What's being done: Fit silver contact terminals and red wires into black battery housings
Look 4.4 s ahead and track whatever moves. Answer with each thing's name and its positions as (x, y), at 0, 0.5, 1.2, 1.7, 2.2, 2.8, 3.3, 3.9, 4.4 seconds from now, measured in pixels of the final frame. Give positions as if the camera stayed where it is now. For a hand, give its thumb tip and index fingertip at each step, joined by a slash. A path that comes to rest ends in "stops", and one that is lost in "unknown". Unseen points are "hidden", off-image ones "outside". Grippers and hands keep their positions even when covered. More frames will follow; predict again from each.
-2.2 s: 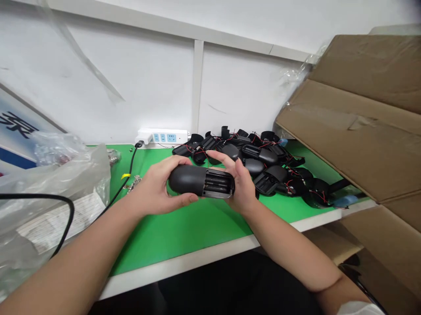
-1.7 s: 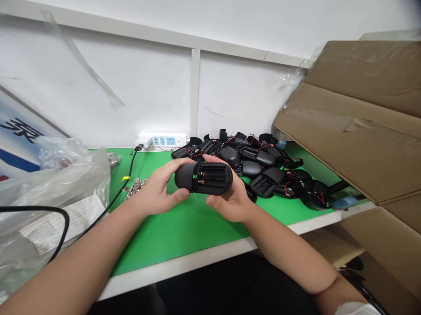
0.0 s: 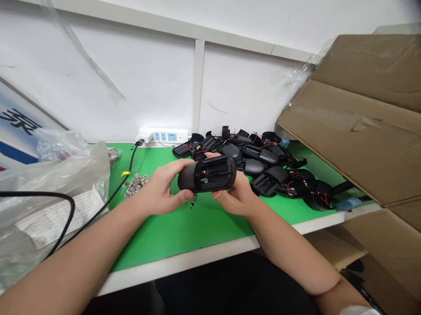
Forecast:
black battery housing: (207, 175) (208, 180) (205, 181) (197, 184) (199, 186) (206, 186) (204, 184) (200, 182) (194, 191)
left hand: (197, 196)/(199, 167) (202, 204)/(200, 170) (200, 198)/(204, 166) (193, 197)/(203, 161) (194, 198)/(206, 161) (200, 201)/(211, 173) (194, 197)/(204, 174) (200, 201)/(206, 179) (201, 206)/(210, 176)
right hand: (208, 198)/(201, 174) (204, 210)/(200, 172) (202, 213)/(203, 155) (209, 179)/(204, 177) (209, 181)/(203, 178) (209, 182)/(206, 182) (208, 184)/(205, 183) (203, 180)/(201, 182) (202, 184)/(205, 191)

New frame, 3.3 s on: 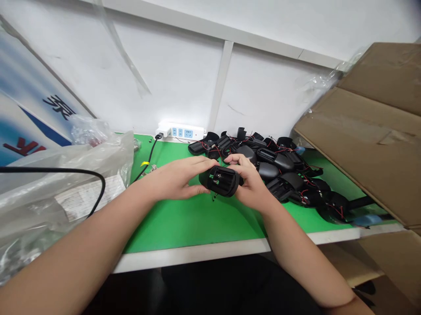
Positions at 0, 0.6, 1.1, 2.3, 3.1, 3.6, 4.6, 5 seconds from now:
black battery housing: (220, 180) (217, 178) (210, 186) (189, 152) (208, 187) (228, 188) (227, 191) (223, 166)
red wire with silver terminal: hidden hidden hidden (214, 177) hidden hidden hidden (221, 198)
left hand: (210, 192)/(221, 171) (216, 197)/(222, 175) (215, 201)/(227, 173) (190, 136)/(205, 139) (206, 164)/(225, 156) (212, 186)/(213, 175) (217, 179)/(218, 182) (218, 174)/(213, 172)
right hand: (223, 181)/(220, 180) (221, 176)/(218, 178) (218, 181)/(221, 187) (217, 181)/(218, 185) (218, 196)/(203, 169) (218, 201)/(219, 159) (216, 203)/(217, 162) (224, 188)/(211, 167)

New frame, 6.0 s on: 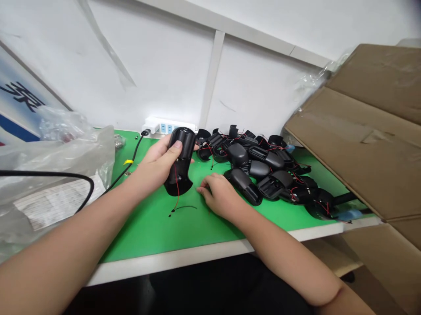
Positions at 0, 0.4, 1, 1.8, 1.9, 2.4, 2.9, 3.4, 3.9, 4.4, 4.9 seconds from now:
black battery housing: (180, 161) (193, 172) (201, 178) (212, 186) (212, 188) (201, 178) (205, 180) (209, 188) (212, 198) (208, 186) (206, 189)
red wire with silver terminal: (211, 185) (211, 170) (209, 180) (213, 180) (214, 181) (217, 181) (222, 183) (219, 187) (215, 190) (207, 180) (208, 185)
left hand: (189, 139)/(192, 139) (193, 148)/(203, 157) (202, 170)/(213, 161) (208, 209)/(225, 172) (208, 213)/(224, 173) (207, 198)/(209, 163) (208, 201)/(215, 166) (206, 207)/(223, 173) (207, 211)/(231, 182) (206, 199)/(220, 171) (206, 209)/(224, 174)
right hand: (200, 187)/(202, 192) (206, 175)/(205, 179) (207, 182)/(207, 170) (208, 187)/(217, 173) (209, 191)/(218, 173) (215, 182)/(221, 166) (218, 185)/(220, 169) (215, 188)/(219, 172) (216, 191)/(217, 181) (216, 184)/(214, 186) (216, 193)/(217, 202)

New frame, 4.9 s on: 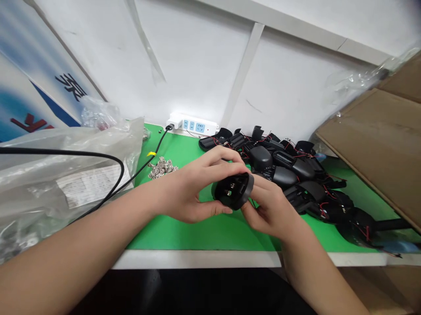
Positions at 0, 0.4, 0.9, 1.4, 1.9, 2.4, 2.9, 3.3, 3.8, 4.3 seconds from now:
black battery housing: (233, 190) (233, 193) (235, 197) (234, 198) (236, 190) (238, 194) (241, 203) (242, 208) (228, 181) (242, 172)
red wire with silver terminal: (232, 186) (231, 187) hidden hidden hidden hidden (232, 195) (237, 192) (224, 190) (231, 181)
left hand: (229, 211)/(257, 176) (225, 211)/(263, 184) (227, 213)/(266, 189) (226, 215)/(264, 191) (232, 211)/(264, 175) (232, 217)/(260, 182) (228, 220)/(271, 185) (228, 215)/(265, 187) (232, 160)/(241, 165) (236, 182)/(228, 183)
right hand: (239, 195)/(239, 205) (240, 197)/(239, 207) (240, 201)/(242, 211) (242, 203)/(242, 212) (237, 195)/(239, 206) (234, 202)/(244, 212) (234, 210)/(235, 213) (242, 204)/(242, 213) (254, 187)/(234, 179) (240, 203)/(242, 161)

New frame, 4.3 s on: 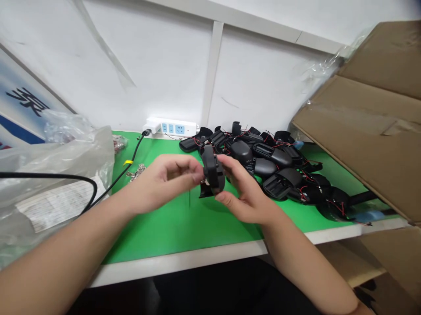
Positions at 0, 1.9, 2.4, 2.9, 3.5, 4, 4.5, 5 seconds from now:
black battery housing: (212, 171) (202, 191) (205, 196) (203, 206) (224, 169) (220, 171) (216, 176) (214, 179)
right hand: (214, 201)/(210, 160) (208, 222)/(207, 175) (210, 229)/(205, 176) (207, 231)/(209, 177) (218, 204)/(214, 168) (211, 207)/(206, 171) (211, 210)/(206, 178) (210, 215)/(209, 172)

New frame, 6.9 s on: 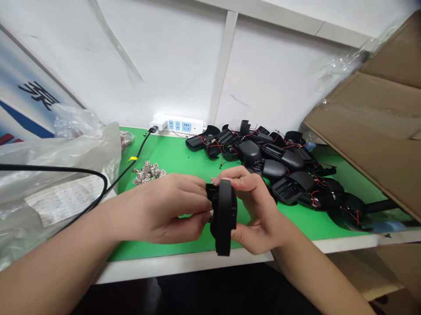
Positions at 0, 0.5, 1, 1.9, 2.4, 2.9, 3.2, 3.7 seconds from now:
black battery housing: (224, 215) (228, 213) (224, 222) (226, 186) (225, 173) (224, 172) (239, 168) (234, 168)
red wire with silver terminal: hidden hidden hidden (213, 190) (217, 186) (221, 181) (223, 179) (219, 174)
right hand: (219, 248)/(226, 188) (216, 247)/(229, 189) (218, 247)/(221, 193) (217, 220)/(224, 177) (212, 203)/(226, 172) (211, 207)/(228, 172) (232, 197)/(229, 167) (224, 195)/(219, 167)

